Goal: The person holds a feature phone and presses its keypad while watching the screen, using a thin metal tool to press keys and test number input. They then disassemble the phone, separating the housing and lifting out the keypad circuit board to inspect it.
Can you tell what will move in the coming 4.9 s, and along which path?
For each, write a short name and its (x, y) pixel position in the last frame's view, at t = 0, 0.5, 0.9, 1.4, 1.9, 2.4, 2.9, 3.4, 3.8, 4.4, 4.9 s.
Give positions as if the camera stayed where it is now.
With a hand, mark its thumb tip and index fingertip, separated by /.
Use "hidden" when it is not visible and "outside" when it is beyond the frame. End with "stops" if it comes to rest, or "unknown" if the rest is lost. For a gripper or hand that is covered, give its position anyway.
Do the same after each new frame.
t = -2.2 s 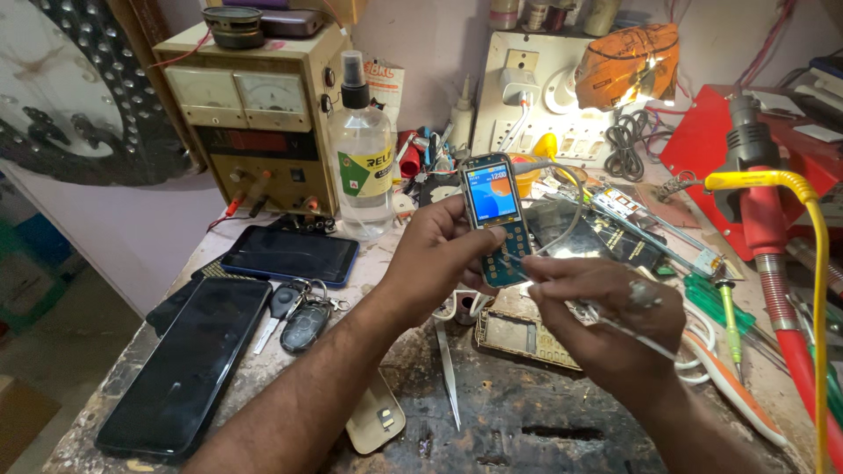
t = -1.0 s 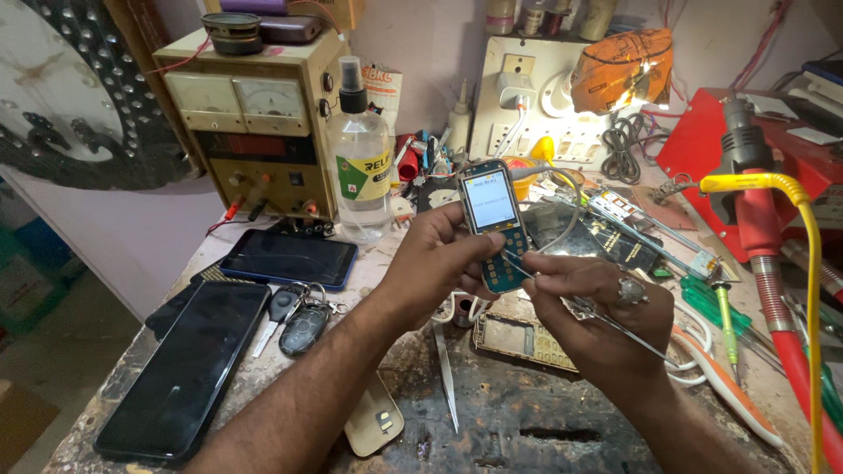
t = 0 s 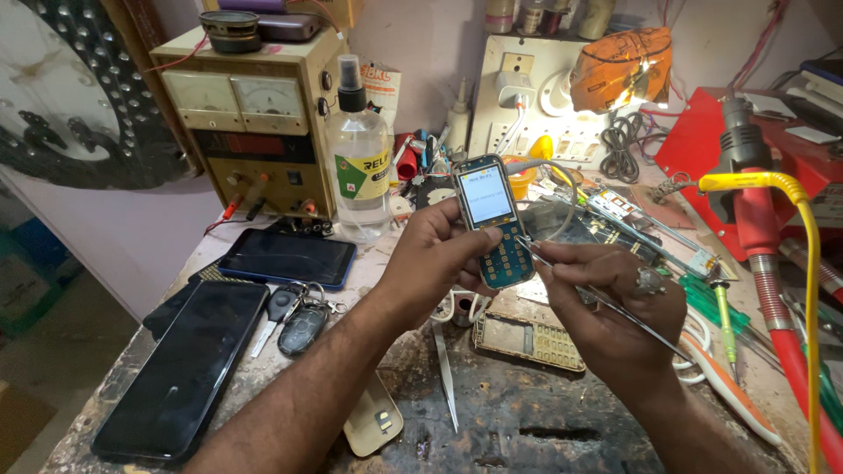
thin metal tweezers: (603, 299) (603, 302) (602, 304) (603, 301) (588, 308) (584, 308) (585, 304) (607, 302) (605, 300) (599, 302) (570, 312)
right hand: (541, 277)/(563, 276) (543, 278)/(566, 278) (541, 277)/(561, 277) (542, 279)/(564, 280) (534, 287)/(550, 281) (529, 286)/(542, 277) (530, 285)/(543, 278) (545, 278)/(568, 277) (545, 278)/(568, 280) (539, 279)/(560, 279) (518, 294)/(530, 284)

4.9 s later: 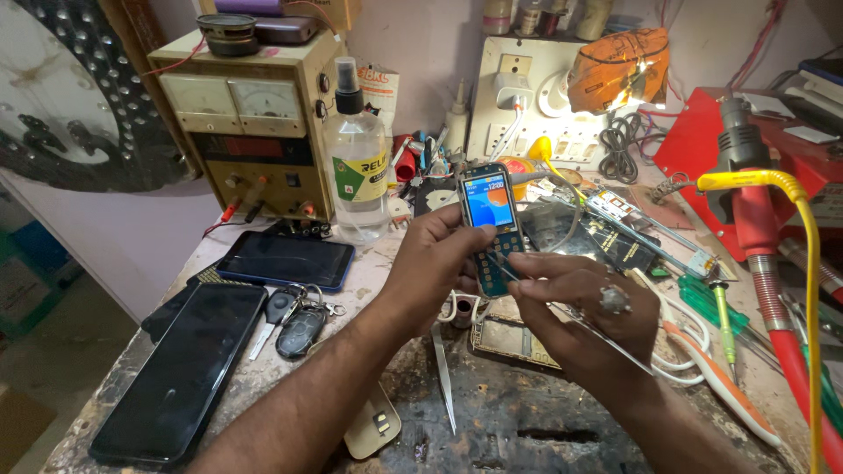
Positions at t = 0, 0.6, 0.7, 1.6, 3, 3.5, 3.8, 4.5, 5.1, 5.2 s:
thin metal tweezers: (569, 313) (573, 310) (573, 310) (585, 307) (598, 299) (589, 302) (590, 301) (586, 309) (604, 302) (604, 302)
right hand: (517, 295)/(529, 285) (514, 291)/(526, 280) (514, 291)/(526, 280) (530, 290)/(545, 282) (537, 280)/(555, 276) (532, 282)/(547, 276) (530, 283)/(545, 276) (526, 291)/(540, 281) (544, 277)/(565, 278) (544, 276)/(565, 278)

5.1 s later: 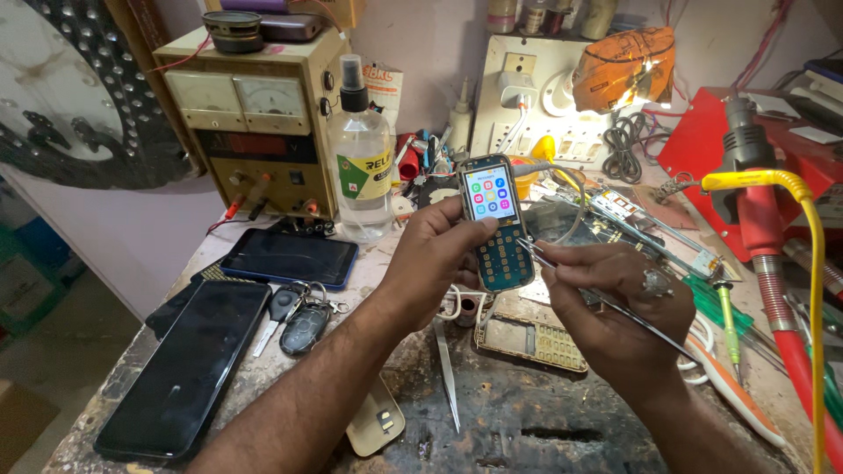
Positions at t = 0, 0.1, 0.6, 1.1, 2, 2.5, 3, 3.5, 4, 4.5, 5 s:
thin metal tweezers: (607, 302) (606, 301) (608, 301) (606, 299) (607, 298) (607, 298) (610, 299) (595, 304) (579, 313) (576, 312) (607, 299)
right hand: (547, 276)/(568, 277) (546, 275)/(568, 277) (546, 276)/(567, 276) (544, 273)/(567, 273) (543, 272)/(566, 275) (543, 272)/(567, 273) (545, 275)/(568, 276) (540, 281)/(562, 281) (521, 294)/(533, 283) (519, 292)/(531, 283) (546, 275)/(567, 276)

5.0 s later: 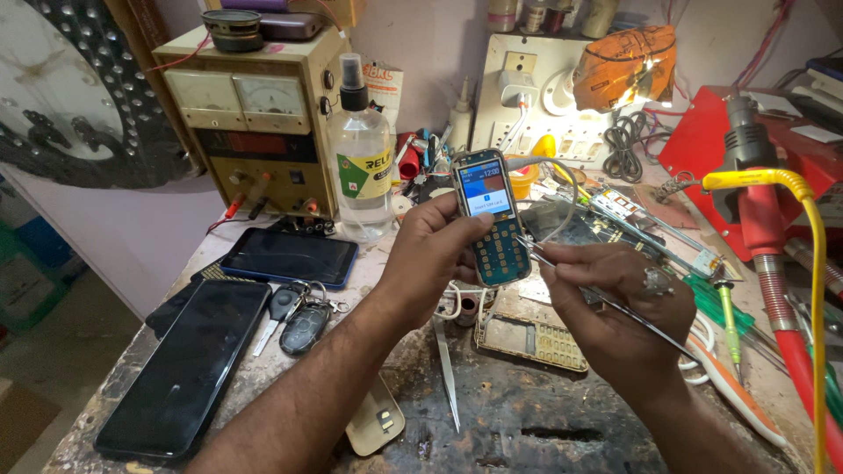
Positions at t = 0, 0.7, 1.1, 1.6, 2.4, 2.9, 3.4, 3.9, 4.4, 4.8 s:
thin metal tweezers: (607, 299) (605, 300) (577, 311) (579, 310) (586, 305) (584, 305) (584, 308) (598, 303) (598, 300) (593, 298)
right hand: (546, 275)/(567, 275) (540, 277)/(561, 275) (519, 291)/(530, 278) (519, 288)/(531, 279) (526, 286)/(538, 278) (526, 287)/(537, 279) (524, 289)/(535, 280) (538, 281)/(553, 277) stops

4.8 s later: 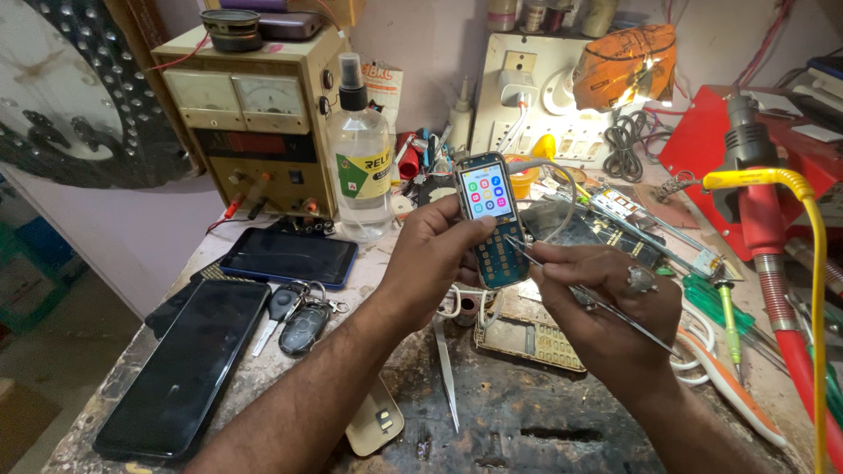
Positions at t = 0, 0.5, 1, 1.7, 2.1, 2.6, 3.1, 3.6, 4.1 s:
thin metal tweezers: (593, 298) (596, 303) (593, 301) (594, 298) (601, 303) (599, 302) (596, 301) (618, 292) (613, 295)
right hand: (537, 276)/(553, 273) (535, 283)/(552, 278) (534, 280)/(549, 273) (533, 277)/(548, 269) (538, 284)/(556, 279) (538, 283)/(555, 279) (536, 284)/(551, 279) (556, 269)/(577, 267) (549, 276)/(566, 274)

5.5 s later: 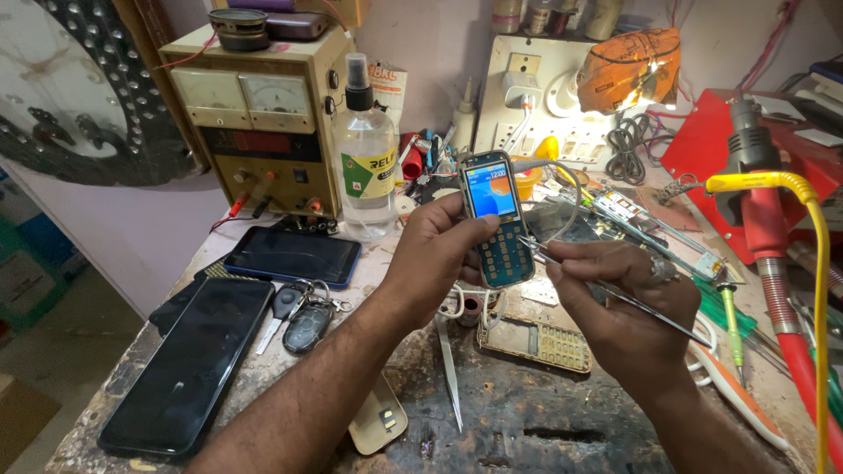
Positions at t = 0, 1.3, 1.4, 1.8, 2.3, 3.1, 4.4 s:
feature phone with exposed blue keypad board: (497, 220) (496, 215) (497, 215) (496, 216) (494, 222) (488, 237) (485, 273)
thin metal tweezers: (614, 292) (589, 320) (590, 320) (593, 318) (590, 323) (666, 240) hidden
light grey charging cable: (580, 196) (578, 193) (578, 193) (576, 194) (574, 197) (568, 216) (577, 268)
left hand: (492, 220)/(503, 220) (491, 214)/(502, 211) (490, 214)/(501, 211) (488, 215)/(501, 213) (487, 220)/(499, 219) (480, 236)/(492, 235) (508, 281)/(495, 253)
right hand: (552, 273)/(569, 271) (533, 309)/(550, 299) (532, 309)/(549, 300) (531, 309)/(549, 300) (529, 312)/(546, 302) (613, 257)/(650, 222) (526, 264)/(531, 245)

